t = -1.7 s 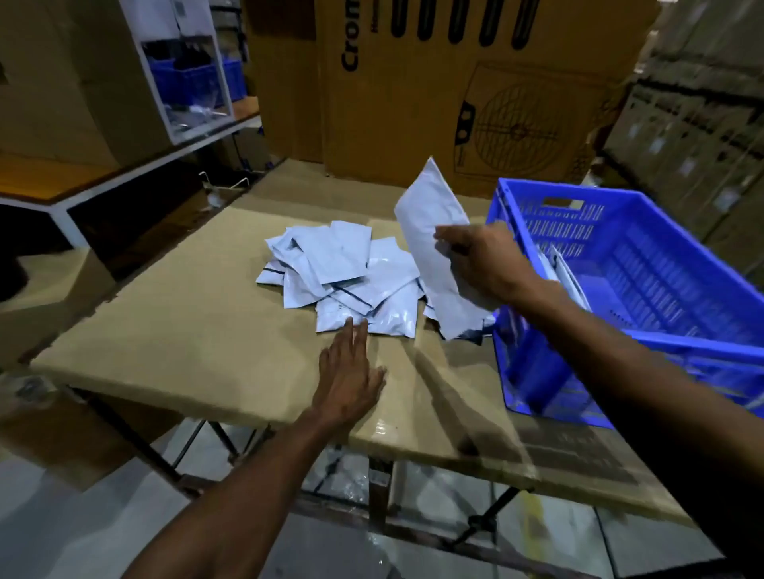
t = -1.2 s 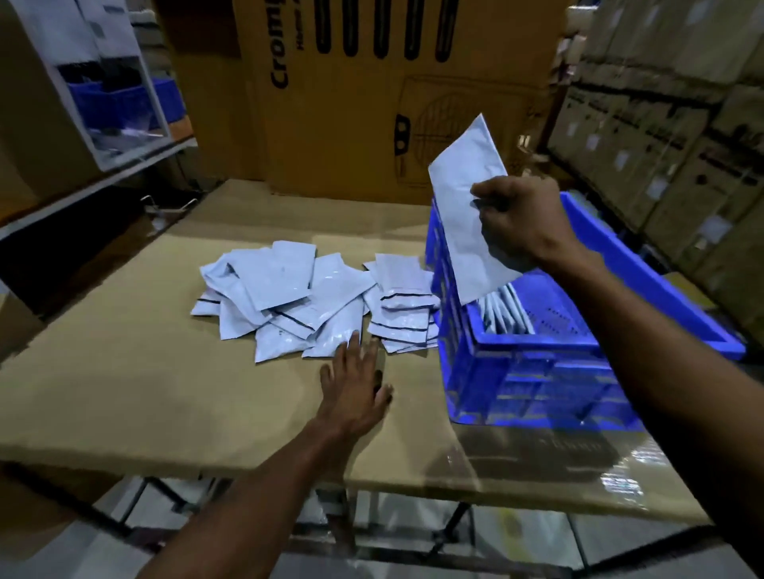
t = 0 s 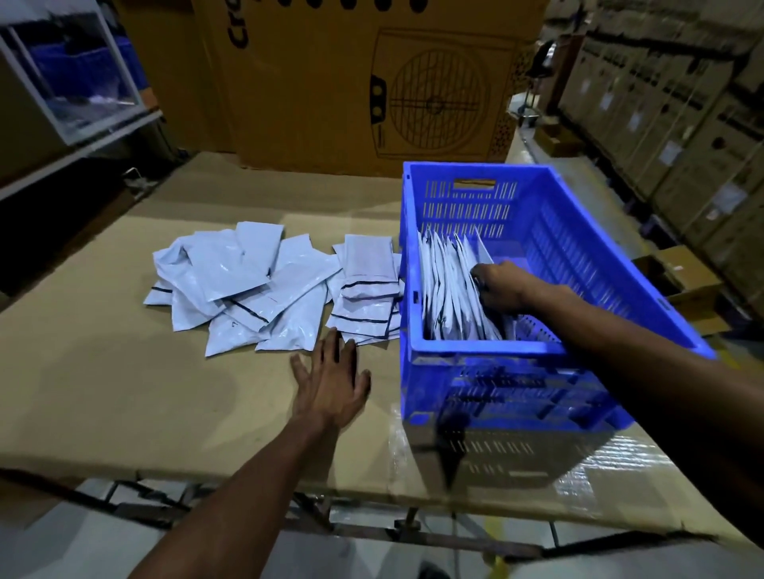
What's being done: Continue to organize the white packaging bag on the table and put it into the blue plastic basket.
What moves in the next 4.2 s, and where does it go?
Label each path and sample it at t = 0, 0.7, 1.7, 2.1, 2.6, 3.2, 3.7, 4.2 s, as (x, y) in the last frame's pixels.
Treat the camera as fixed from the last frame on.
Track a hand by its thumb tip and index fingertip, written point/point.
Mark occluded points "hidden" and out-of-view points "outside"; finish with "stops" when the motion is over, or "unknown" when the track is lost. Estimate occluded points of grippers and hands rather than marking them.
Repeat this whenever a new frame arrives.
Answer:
white packaging bag: (489, 272) (472, 260) hidden hidden hidden hidden hidden hidden
white packaging bag: (370, 265) (370, 265) (331, 260) (242, 352) (247, 398) (261, 397) (255, 399) (244, 404)
left hand: (364, 370)/(351, 345) (302, 376)/(286, 350) (280, 369)/(262, 333) (261, 376)/(259, 336) (260, 421)/(261, 394) (269, 401)/(272, 375) (259, 406)/(264, 368) (228, 414)/(227, 370)
right hand: (489, 293)/(486, 289) (337, 239)/(341, 230) (343, 303)/(348, 280) (324, 415)/(280, 364) (316, 436)/(286, 406) (282, 402)/(285, 376) (282, 405)/(288, 380) (273, 403)/(283, 370)

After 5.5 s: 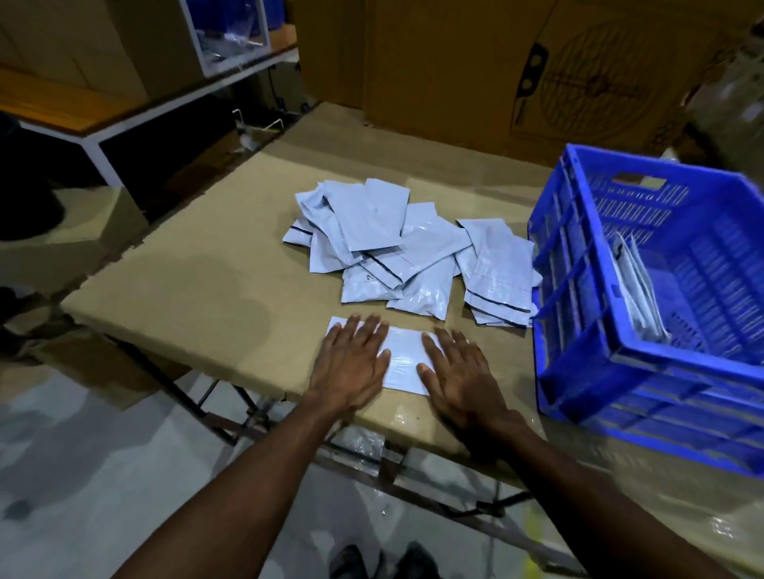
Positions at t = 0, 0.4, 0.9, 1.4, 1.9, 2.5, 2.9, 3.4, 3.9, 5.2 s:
white packaging bag: (402, 357) (394, 356) (409, 359) (409, 342) (409, 336) (557, 202) (695, 181) (697, 286) (671, 316) hidden
left hand: (385, 351)/(380, 327) (375, 350)/(365, 320) (374, 350)/(366, 317) (380, 362)/(369, 312) (368, 348)/(375, 309) (431, 348)/(417, 297) (477, 345)/(464, 296) (477, 342)/(466, 305) (475, 342)/(466, 305) (390, 324)/(367, 280)
right hand: (422, 367)/(427, 342) (386, 356)/(390, 330) (420, 380)/(439, 330) (422, 359)/(422, 357) (421, 365)/(406, 358) (576, 200)/(551, 181) (699, 192)/(675, 165) (688, 299)/(673, 286) (655, 253)/(653, 250) (407, 291)/(403, 281)

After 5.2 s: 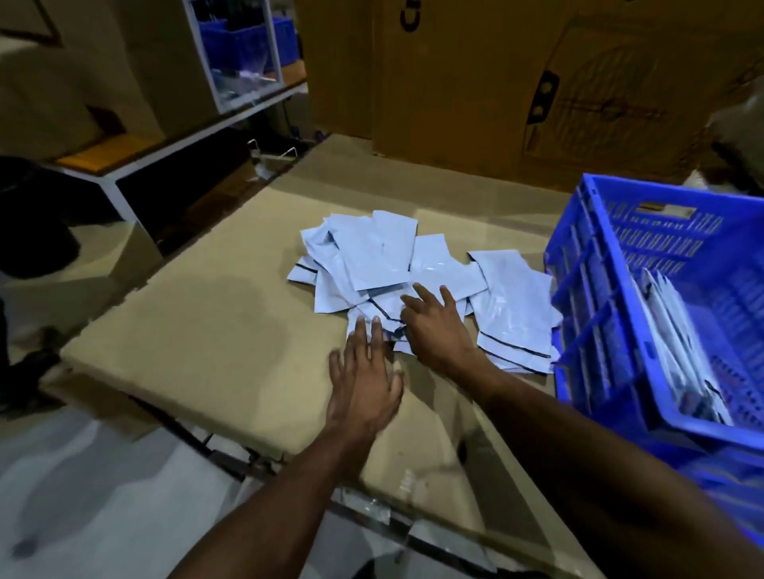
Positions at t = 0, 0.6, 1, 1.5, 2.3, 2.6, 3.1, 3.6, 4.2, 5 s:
white packaging bag: (430, 290) (407, 374) (410, 403) (409, 409) (407, 410) (407, 410) (410, 411) (414, 410) (417, 397) (522, 290)
left hand: (396, 371)/(372, 323) (320, 416)/(359, 360) (314, 410)/(352, 372) (396, 395)/(397, 372) (369, 401)/(362, 357) (369, 403)/(362, 356) (367, 388)/(366, 363) (393, 410)/(385, 366) (356, 408)/(380, 376) (418, 400)/(397, 345)
right hand: (415, 333)/(410, 322) (445, 391)/(410, 357) (422, 442)/(410, 398) (405, 420)/(406, 391) (431, 422)/(451, 376) (388, 415)/(393, 372) (428, 417)/(434, 376) (418, 454)/(425, 399) (426, 446)/(417, 434) (541, 279)/(516, 262)

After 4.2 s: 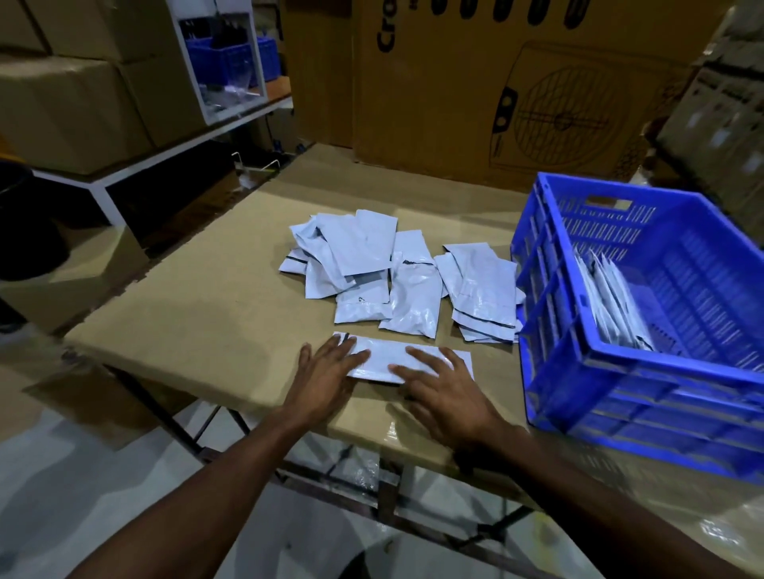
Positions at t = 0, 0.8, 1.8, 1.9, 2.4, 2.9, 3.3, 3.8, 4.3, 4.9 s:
white packaging bag: (400, 362) (484, 259) (684, 270) (683, 283) (648, 319) stops
white packaging bag: (486, 293) (486, 293) (486, 293) (486, 293) (486, 293) (486, 293) (489, 285) (438, 295) (416, 356) (395, 372)
left hand: (346, 378)/(367, 349) (401, 365)/(381, 320) (484, 363)/(471, 329) (485, 363)/(470, 331) (481, 365)/(470, 333) (414, 357)/(400, 331) (405, 353)/(397, 318) (399, 353)/(388, 307) (366, 354)/(372, 326) (361, 381)/(369, 353)
right hand: (408, 399)/(401, 391) (498, 250)/(478, 237) (689, 278)/(662, 258) (681, 295)/(657, 279) (629, 283)/(621, 266) (484, 224)/(486, 216) (457, 323)/(464, 291) (438, 359)/(418, 334) (445, 407)/(426, 403) (456, 410)/(439, 404)

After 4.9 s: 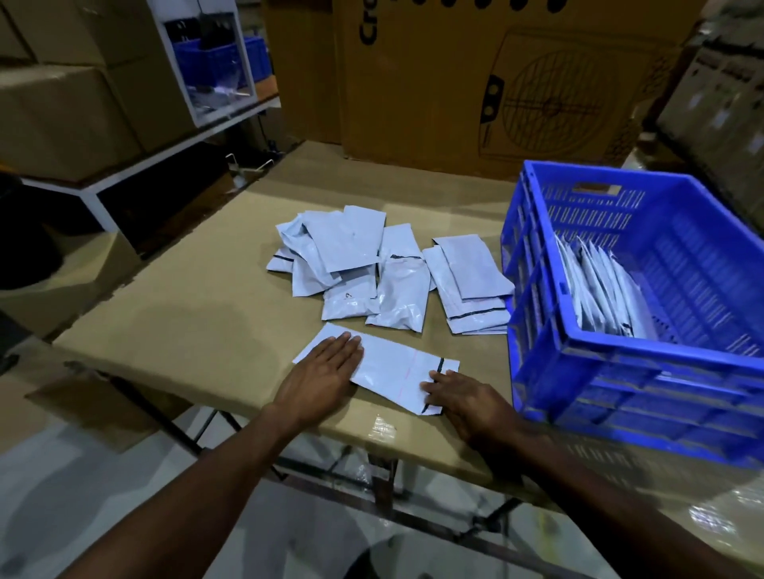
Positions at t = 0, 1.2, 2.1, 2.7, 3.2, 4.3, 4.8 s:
white packaging bag: (382, 367) (384, 371) (384, 371) (384, 371) (384, 363) (458, 220) (619, 177)
left hand: (347, 377)/(356, 348) (363, 366)/(358, 335) (355, 368)/(344, 332) (364, 371)/(354, 340) (375, 385)/(360, 336) (403, 363)/(383, 318) (461, 362)/(448, 319)
right hand: (443, 403)/(427, 398) (399, 373)/(411, 343) (410, 375)/(424, 345) (399, 375)/(415, 342) (403, 383)/(404, 381) (485, 230)/(462, 211) (640, 194)/(626, 172)

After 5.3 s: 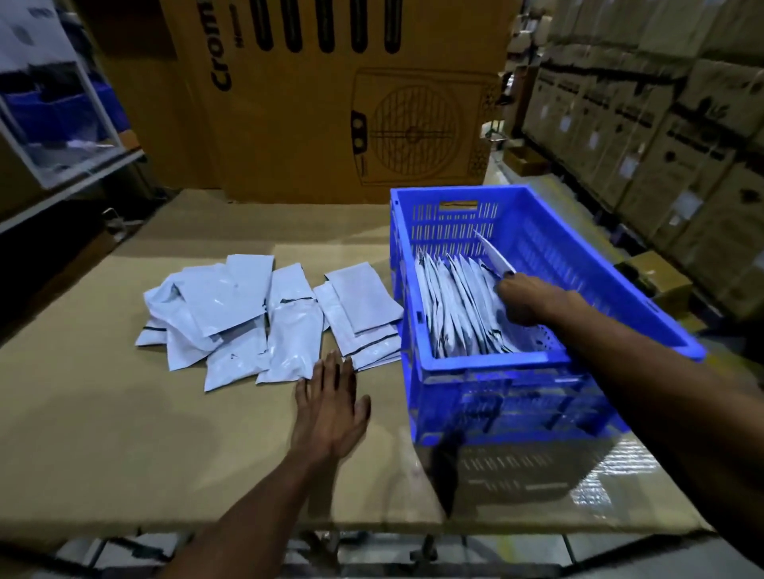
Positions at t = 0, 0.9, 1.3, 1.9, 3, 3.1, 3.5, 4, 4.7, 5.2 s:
white packaging bag: (501, 267) (515, 310) stops
white packaging bag: (294, 340) (294, 340) (293, 336) (299, 364) (297, 429) (295, 428) (297, 430) stops
left hand: (363, 396)/(346, 360) (290, 408)/(274, 381) (257, 408)/(235, 381) (256, 406)/(240, 378) (270, 431)/(275, 401) (270, 431)/(271, 398) (271, 432)/(270, 395) (269, 417)/(266, 397) (294, 424)/(292, 393) (279, 429)/(277, 395)
right hand: (513, 308)/(509, 302) (329, 267)/(331, 255) (296, 388)/(289, 354) (278, 420)/(294, 398) (302, 427)/(303, 397) (297, 426)/(306, 394) (308, 430)/(313, 399) (320, 420)/(319, 394) (318, 422)/(323, 402) (314, 427)/(312, 397)

